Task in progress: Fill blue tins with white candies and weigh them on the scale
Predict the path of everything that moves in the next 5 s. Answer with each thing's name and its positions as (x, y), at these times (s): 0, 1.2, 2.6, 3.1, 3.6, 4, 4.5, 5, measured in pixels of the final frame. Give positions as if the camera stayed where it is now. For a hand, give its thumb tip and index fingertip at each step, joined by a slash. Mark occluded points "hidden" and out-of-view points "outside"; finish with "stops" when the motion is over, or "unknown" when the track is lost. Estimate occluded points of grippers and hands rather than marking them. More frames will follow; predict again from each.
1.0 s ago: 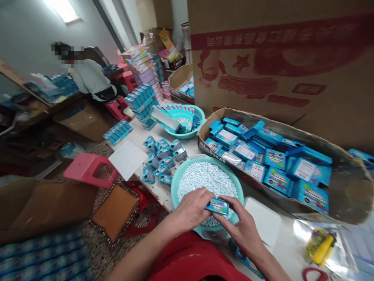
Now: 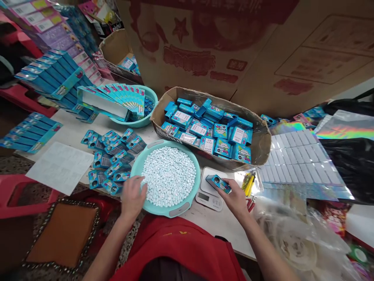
blue candy tin: (241, 154) (241, 154) (241, 154) (241, 154) (252, 146) (236, 203) (225, 218) (236, 225)
left hand: (145, 184)/(143, 177) (164, 166)/(164, 171) (166, 182)/(165, 175) (163, 187)/(163, 180) (163, 186)/(163, 180) (165, 184)/(166, 184) (165, 183)/(166, 182) (169, 177)/(167, 171)
right hand: (218, 185)/(221, 180) (216, 184)/(221, 177) (219, 182)/(223, 176) (240, 157)/(247, 150) (244, 144)/(255, 138) (231, 201)/(240, 188) (222, 215)/(229, 208) (218, 180)/(224, 175)

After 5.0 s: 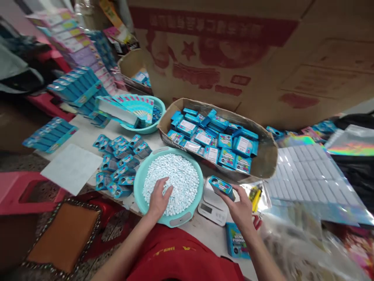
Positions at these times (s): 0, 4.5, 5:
white paper sheet: (72, 168) hidden (40, 78)

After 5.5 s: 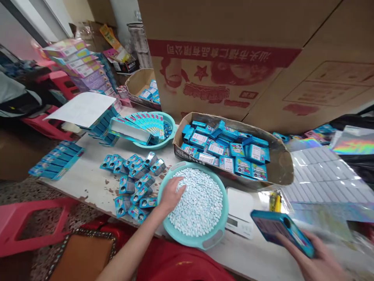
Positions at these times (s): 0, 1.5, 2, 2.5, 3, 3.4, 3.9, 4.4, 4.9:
blue candy tin: (282, 232) (206, 204) (208, 202) (209, 200) (206, 200) (206, 202) (225, 200) (213, 199) (204, 203)
left hand: (185, 186)/(185, 180) (196, 182)/(191, 179) (198, 179)/(192, 179) (200, 179)/(198, 180) (201, 181)/(201, 184) (201, 180)/(202, 183) (198, 198)/(191, 186) (198, 195)/(194, 197) (198, 181)/(196, 184)
right hand: (278, 229)/(290, 231) (203, 207)/(204, 199) (203, 206)/(203, 197) (203, 206)/(204, 197) (202, 209)/(203, 200) (202, 208)/(203, 199) (221, 207)/(221, 196) (213, 202)/(214, 194) (203, 207)/(203, 198)

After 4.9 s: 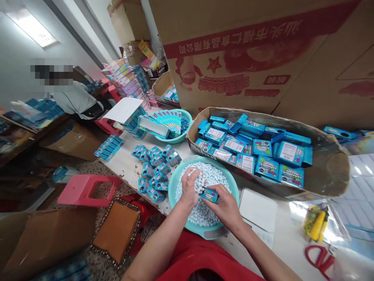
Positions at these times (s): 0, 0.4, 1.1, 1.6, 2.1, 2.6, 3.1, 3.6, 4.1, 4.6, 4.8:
blue candy tin: (209, 195) (210, 190) (206, 193) (206, 192) (207, 191) (210, 194) (266, 206) (261, 205) stops
blue candy tin: (292, 153) (292, 153) (292, 153) (292, 153) (292, 153) (292, 153) (292, 153) (289, 144) (309, 169) (225, 197) (216, 196)
left hand: (199, 170)/(198, 173) (196, 166)/(195, 171) (197, 164)/(196, 170) (200, 166)/(200, 173) (199, 165)/(197, 172) (200, 183)/(202, 183) (205, 189)/(196, 183) (209, 188)/(206, 190) (194, 177)/(199, 180) unknown
right hand: (205, 196)/(207, 189) (205, 194)/(207, 187) (202, 195)/(204, 186) (203, 195)/(204, 188) (205, 194)/(207, 186) (209, 197)/(211, 189) (265, 208)/(271, 203) (278, 148)/(300, 144) (303, 172)/(291, 155) (223, 212)/(221, 183) (213, 205)/(214, 182)

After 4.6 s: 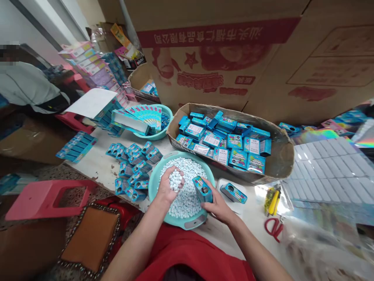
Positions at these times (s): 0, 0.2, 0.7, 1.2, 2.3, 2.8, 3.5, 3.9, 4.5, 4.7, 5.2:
blue candy tin: (202, 190) (193, 190) (190, 193) (184, 188) (165, 183) (168, 185) (184, 189) (185, 190) (208, 201) (206, 195) (191, 192)
right hand: (200, 203)/(199, 177) (190, 199)/(193, 176) (191, 191)/(190, 178) (183, 190)/(185, 182) (169, 185)/(174, 177) (171, 186)/(177, 179) (182, 189)/(185, 181) (179, 191)/(184, 184) (203, 205)/(210, 197) (201, 197)/(208, 190) (191, 196)/(194, 189)

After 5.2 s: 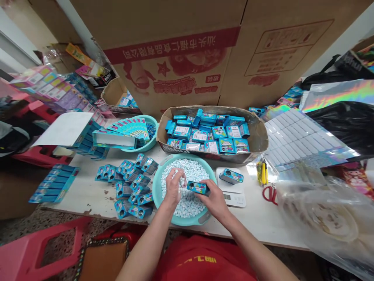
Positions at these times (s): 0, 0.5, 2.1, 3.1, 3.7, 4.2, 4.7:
blue candy tin: (197, 187) (194, 187) (196, 187) (202, 189) (204, 197) (239, 218) (236, 216)
left hand: (183, 171)/(182, 174) (181, 162)/(181, 169) (184, 161)/(184, 170) (179, 168)/(180, 173) (185, 176)/(184, 177) (187, 177)/(187, 178) (186, 170)/(187, 174)
right hand: (197, 192)/(198, 185) (191, 192)/(194, 183) (193, 192)/(194, 183) (199, 194)/(203, 184) (202, 205)/(206, 194) (238, 223)/(240, 215) (233, 179)/(240, 171)

